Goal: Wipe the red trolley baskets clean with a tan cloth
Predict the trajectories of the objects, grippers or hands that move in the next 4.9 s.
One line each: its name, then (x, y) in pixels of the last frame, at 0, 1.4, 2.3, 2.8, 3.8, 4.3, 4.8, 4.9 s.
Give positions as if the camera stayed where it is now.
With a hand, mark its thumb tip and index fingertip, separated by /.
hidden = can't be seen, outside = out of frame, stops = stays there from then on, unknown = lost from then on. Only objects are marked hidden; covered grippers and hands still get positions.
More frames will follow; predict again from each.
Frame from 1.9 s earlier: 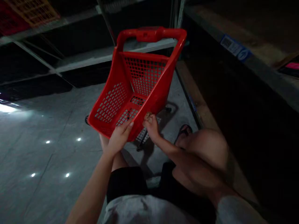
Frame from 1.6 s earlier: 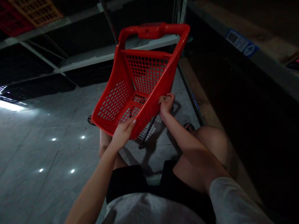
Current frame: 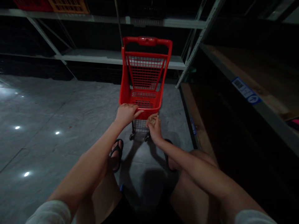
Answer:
red shopping trolley: (144, 84) (137, 84) (140, 87) (144, 88) (135, 90) (132, 90) (124, 90) (122, 90)
tan cloth: (152, 119) (161, 113) (177, 112) (169, 119) (174, 112) (171, 109) (169, 106) (167, 111)
left hand: (143, 110)/(136, 111) (142, 109)/(144, 107) (151, 119)/(152, 117) (155, 120)/(151, 118) (157, 121)/(152, 120) (152, 118)/(149, 115) (148, 112)/(141, 112) (149, 111)/(143, 111)
right hand: (151, 119)/(153, 115) (160, 112)/(162, 109) (176, 108)/(180, 107) (165, 119)/(169, 117) (167, 113)/(169, 110) unknown

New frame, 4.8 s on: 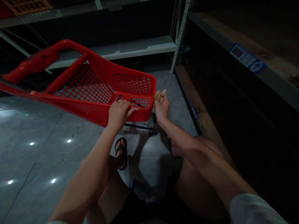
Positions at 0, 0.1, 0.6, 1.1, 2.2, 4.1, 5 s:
red shopping trolley: (104, 89) (102, 90) (98, 93) (95, 94) (105, 89) (115, 90) (109, 91)
tan cloth: (160, 96) (158, 102) (152, 114) (149, 113) (155, 85) hidden (145, 96)
left hand: (137, 108)/(131, 109) (138, 106)/(132, 108) (137, 106)/(133, 108) (135, 107)/(134, 106) (133, 95)/(131, 95) (128, 95)/(124, 93) (112, 97)/(113, 95)
right hand: (155, 99)/(156, 98) (153, 105)/(155, 103) (149, 115)/(151, 112) (145, 121)/(142, 117) (153, 95)/(148, 89) unknown

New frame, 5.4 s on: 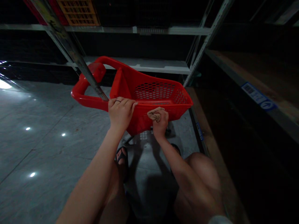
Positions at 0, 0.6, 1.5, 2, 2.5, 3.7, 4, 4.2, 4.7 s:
red shopping trolley: (137, 98) (142, 98) (143, 102) (142, 99) stops
tan cloth: (155, 115) (153, 115) (162, 113) (134, 118) (147, 111) (143, 122) (147, 117) (154, 111) (170, 105)
left hand: (137, 102)/(136, 104) (145, 106)/(143, 106) (119, 114)/(118, 105) (120, 107)/(120, 98) (126, 114)/(135, 106) (132, 109)/(143, 103) (131, 110)/(143, 103) (131, 110)/(143, 103) (132, 112)/(144, 104)
right hand: (155, 118)/(155, 113) (157, 118)/(156, 112) (162, 114)/(164, 109) (138, 119)/(133, 112) (142, 117)/(140, 113) (137, 128)/(135, 125) (145, 123)/(144, 119) (151, 118)/(151, 112) (172, 108)/(177, 100)

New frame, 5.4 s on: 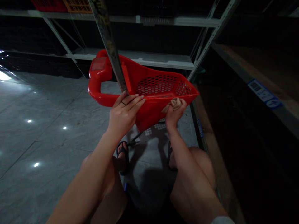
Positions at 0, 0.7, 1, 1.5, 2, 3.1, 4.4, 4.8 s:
red shopping trolley: (144, 92) (144, 92) (143, 93) (143, 93) (143, 95) (142, 119) (170, 141) (168, 132)
tan cloth: (172, 105) (185, 96) (174, 99) (152, 106) (135, 102) (188, 55) (238, 141) (196, 124)
left hand: (136, 107)/(148, 100) (137, 107)/(147, 100) (137, 107)/(147, 100) (137, 106)/(148, 100) (104, 97)/(110, 81) (158, 128)/(160, 115) (162, 135)/(160, 114) (147, 122)/(139, 121)
right hand: (170, 107)/(177, 100) (184, 100)/(190, 93) unknown

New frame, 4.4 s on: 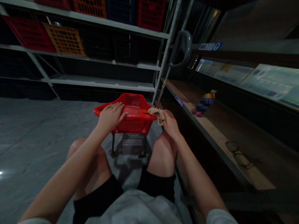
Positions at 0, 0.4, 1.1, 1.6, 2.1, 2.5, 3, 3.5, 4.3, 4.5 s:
tan cloth: (158, 114) (140, 108) (151, 110) (154, 104) (139, 106) (139, 109) (126, 117) (141, 116) (132, 123) (120, 122)
left hand: (126, 112)/(126, 106) (120, 109)/(117, 114) (123, 109)/(121, 114) (117, 108)/(116, 113) (124, 108)/(123, 113) (139, 109)/(136, 97) (122, 118)/(125, 108) (137, 116)/(141, 108) (124, 119)/(125, 110) (118, 121)/(120, 112)
right hand: (162, 119)/(157, 111) (139, 115)/(136, 107) (159, 114)/(152, 108) (157, 115)/(157, 105) (138, 121)/(132, 109) (137, 116)/(142, 99) (147, 117)/(146, 107) (153, 116)/(149, 108) (153, 118)/(148, 109) (152, 118)/(147, 109)

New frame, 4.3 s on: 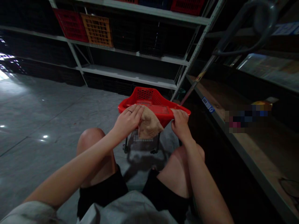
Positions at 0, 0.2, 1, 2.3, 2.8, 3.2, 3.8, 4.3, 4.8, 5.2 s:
red shopping trolley: (148, 111) (148, 111) (153, 111) (144, 100) (142, 100) (144, 100) (145, 100) (145, 104) stops
tan cloth: (149, 123) (136, 119) (145, 124) (154, 112) (164, 112) (151, 109) (151, 112) (154, 108) (153, 114) (122, 112)
left hand: (141, 117)/(144, 107) (135, 118)/(138, 108) (142, 122)/(145, 109) (148, 109)/(155, 105) (157, 117)/(167, 118) (144, 114)/(148, 115) (144, 117)/(147, 120) (148, 111)/(154, 111) (149, 110)/(149, 111) (123, 107)/(120, 110)
right hand: (173, 121)/(170, 109) (173, 121)/(169, 109) (180, 111)/(175, 104) (163, 98)/(161, 100) (178, 91)/(173, 94) (163, 97)/(160, 100) (158, 102)/(160, 106) (167, 103)/(168, 107) stops

